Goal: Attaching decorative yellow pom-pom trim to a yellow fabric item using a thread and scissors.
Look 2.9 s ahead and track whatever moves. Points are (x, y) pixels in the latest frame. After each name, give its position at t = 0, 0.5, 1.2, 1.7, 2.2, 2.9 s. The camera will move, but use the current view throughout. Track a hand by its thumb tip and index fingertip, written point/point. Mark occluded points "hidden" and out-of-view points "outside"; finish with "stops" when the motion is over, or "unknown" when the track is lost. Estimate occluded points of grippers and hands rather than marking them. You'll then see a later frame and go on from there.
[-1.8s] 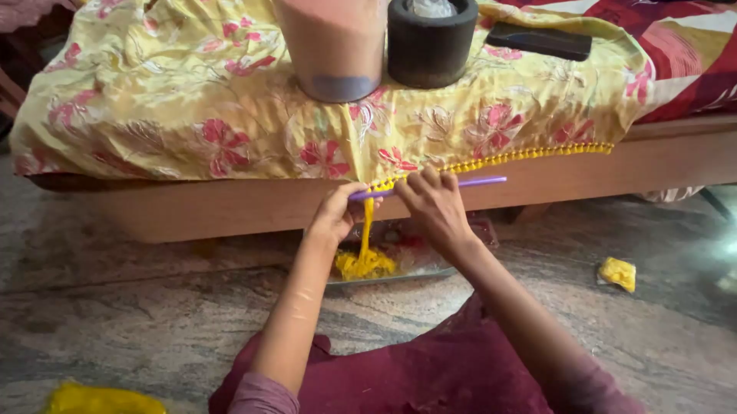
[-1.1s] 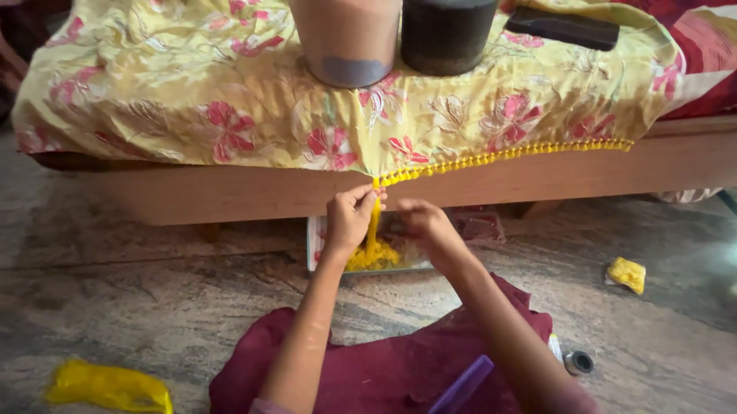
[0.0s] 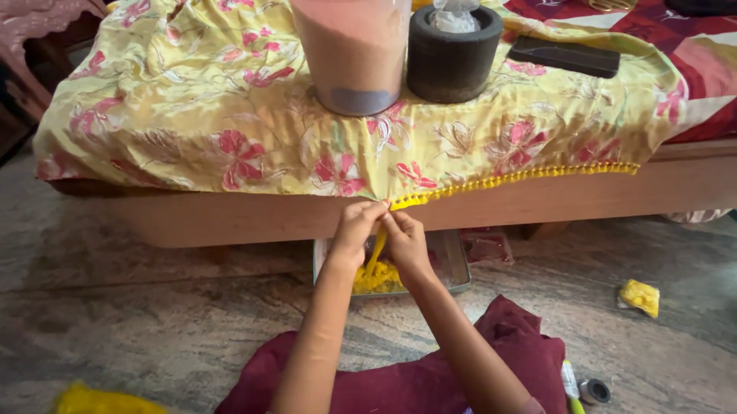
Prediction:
left hand: (383, 204)/(388, 212) (378, 211)/(374, 208) (380, 209)/(383, 208) (380, 211)/(387, 215) (378, 205)/(378, 199) (378, 204)/(376, 206)
right hand: (384, 214)/(377, 222) (380, 209)/(380, 223) (379, 208)/(377, 215) (383, 220)/(374, 223) (417, 192)/(412, 190) (385, 164)/(379, 166)

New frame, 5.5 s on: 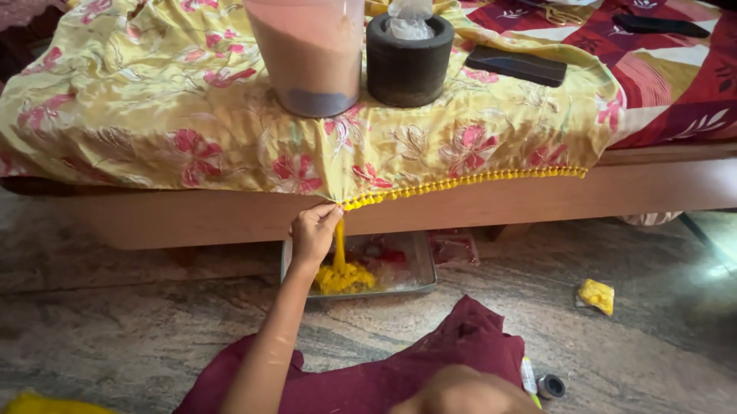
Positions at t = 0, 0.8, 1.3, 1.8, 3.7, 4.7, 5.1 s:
right hand: outside/(524, 412) outside unknown

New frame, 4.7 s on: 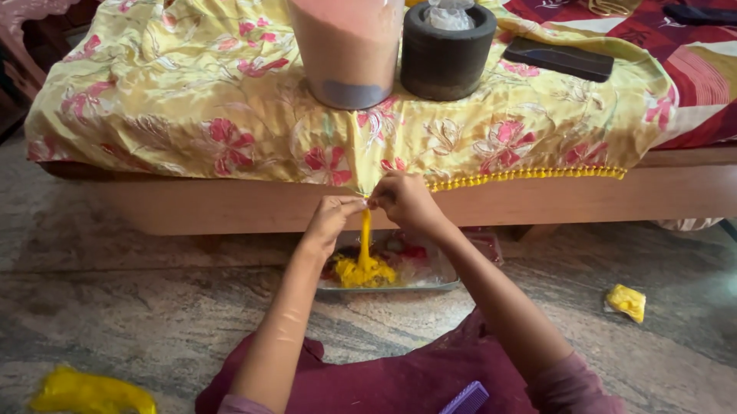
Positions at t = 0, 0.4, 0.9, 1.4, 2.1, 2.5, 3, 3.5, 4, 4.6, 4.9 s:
left hand: (364, 202)/(373, 203) (365, 205)/(366, 203) (364, 203)/(363, 203) (364, 204)/(368, 202) (364, 203)/(364, 202) (360, 202)/(358, 198) (360, 202)/(366, 202) (361, 203)/(362, 201) (364, 203)/(361, 199) stops
right hand: (379, 199)/(374, 198) (388, 184)/(384, 186) (347, 183)/(351, 184) (374, 206)/(369, 198) (348, 180)/(348, 182) (366, 191)/(360, 186) (367, 203)/(364, 196) (375, 202)/(370, 199) (357, 186)/(356, 185) (376, 200)/(374, 194) (382, 193)/(376, 186)

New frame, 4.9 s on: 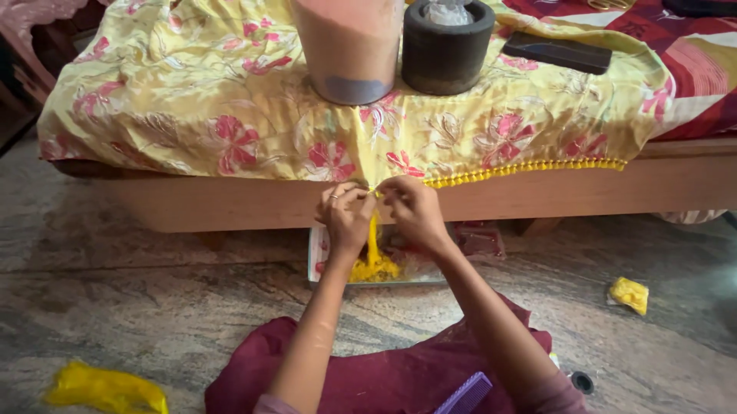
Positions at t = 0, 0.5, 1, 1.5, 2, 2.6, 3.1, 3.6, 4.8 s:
bundle of yellow thread: (373, 236) (382, 232) (376, 234) (383, 236) (384, 236) (385, 234) (387, 229) (380, 228) (376, 227)
left hand: (372, 196)/(369, 196) (374, 194)/(374, 195) (381, 201)/(370, 195) (380, 202)/(386, 188) (378, 192)/(378, 193) (379, 192)/(375, 189) (375, 186)/(377, 191) (368, 182)/(366, 184) (375, 180)/(370, 177)
right hand: (386, 194)/(380, 188) (385, 187)/(386, 189) (386, 193)/(384, 194) (387, 194)/(385, 191) (388, 199)/(390, 198) (391, 195)/(389, 188) (385, 194)/(388, 186) (391, 194)/(392, 192) (384, 180)/(382, 172)

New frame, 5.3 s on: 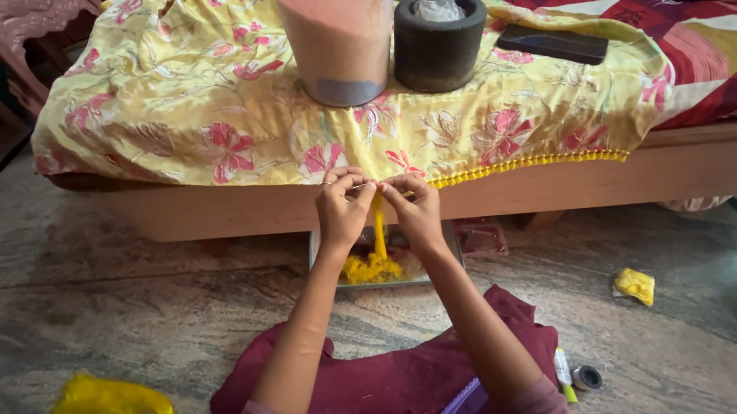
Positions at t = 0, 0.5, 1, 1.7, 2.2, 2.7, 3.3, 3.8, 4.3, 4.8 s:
large black-handled scissors: hidden hidden hidden hidden outside (450, 290) (434, 258) (454, 264) (445, 258) (436, 251)
left hand: (372, 182)/(368, 183) (366, 172)/(381, 185) (372, 168)/(374, 183) (377, 198)/(362, 194) (358, 192)/(356, 190) (356, 191)/(358, 193) (357, 195)/(359, 196) (365, 193)/(360, 182) (361, 194)/(363, 196) (363, 197)/(365, 198)
right hand: (383, 188)/(384, 186) (399, 174)/(399, 175) (384, 179)/(388, 179) outside outside (472, 334)/(478, 338) (450, 279)/(465, 296) (472, 289)/(483, 303) (461, 282)/(471, 294) (453, 277)/(465, 285)

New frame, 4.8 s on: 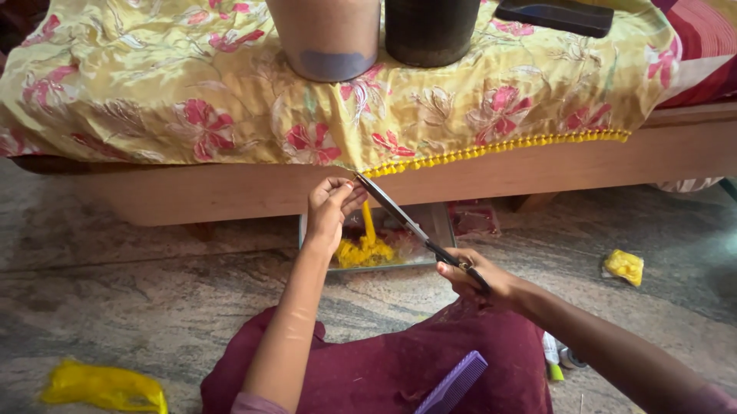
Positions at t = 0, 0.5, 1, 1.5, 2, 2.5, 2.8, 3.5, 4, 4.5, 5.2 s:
large black-handled scissors: (424, 238) (436, 247) (449, 232) (450, 203) (446, 192) (441, 188) (440, 188) (441, 189) (435, 197) hidden hidden
bundle of yellow thread: (367, 216) (365, 205) (367, 211) (360, 216) (361, 219) (361, 215) (361, 215) (362, 217) (359, 219) (354, 225) (374, 261)
left hand: (348, 183)/(351, 183) (354, 179)/(349, 169) (360, 174)/(369, 179) (360, 181)/(371, 183) (359, 183)/(372, 183) (359, 183)/(370, 183) (360, 183)/(371, 183) (361, 183)/(372, 185) (356, 186)/(365, 190) (352, 195)/(363, 197) (327, 217)/(335, 219)
right hand: (440, 264)/(453, 272) (449, 277)/(458, 284) (469, 271)/(474, 272) (479, 242)/(504, 224) (471, 227)/(490, 209) (465, 221)/(484, 202) (467, 221)/(492, 205) (471, 221)/(485, 204) (478, 222)/(476, 215) unknown

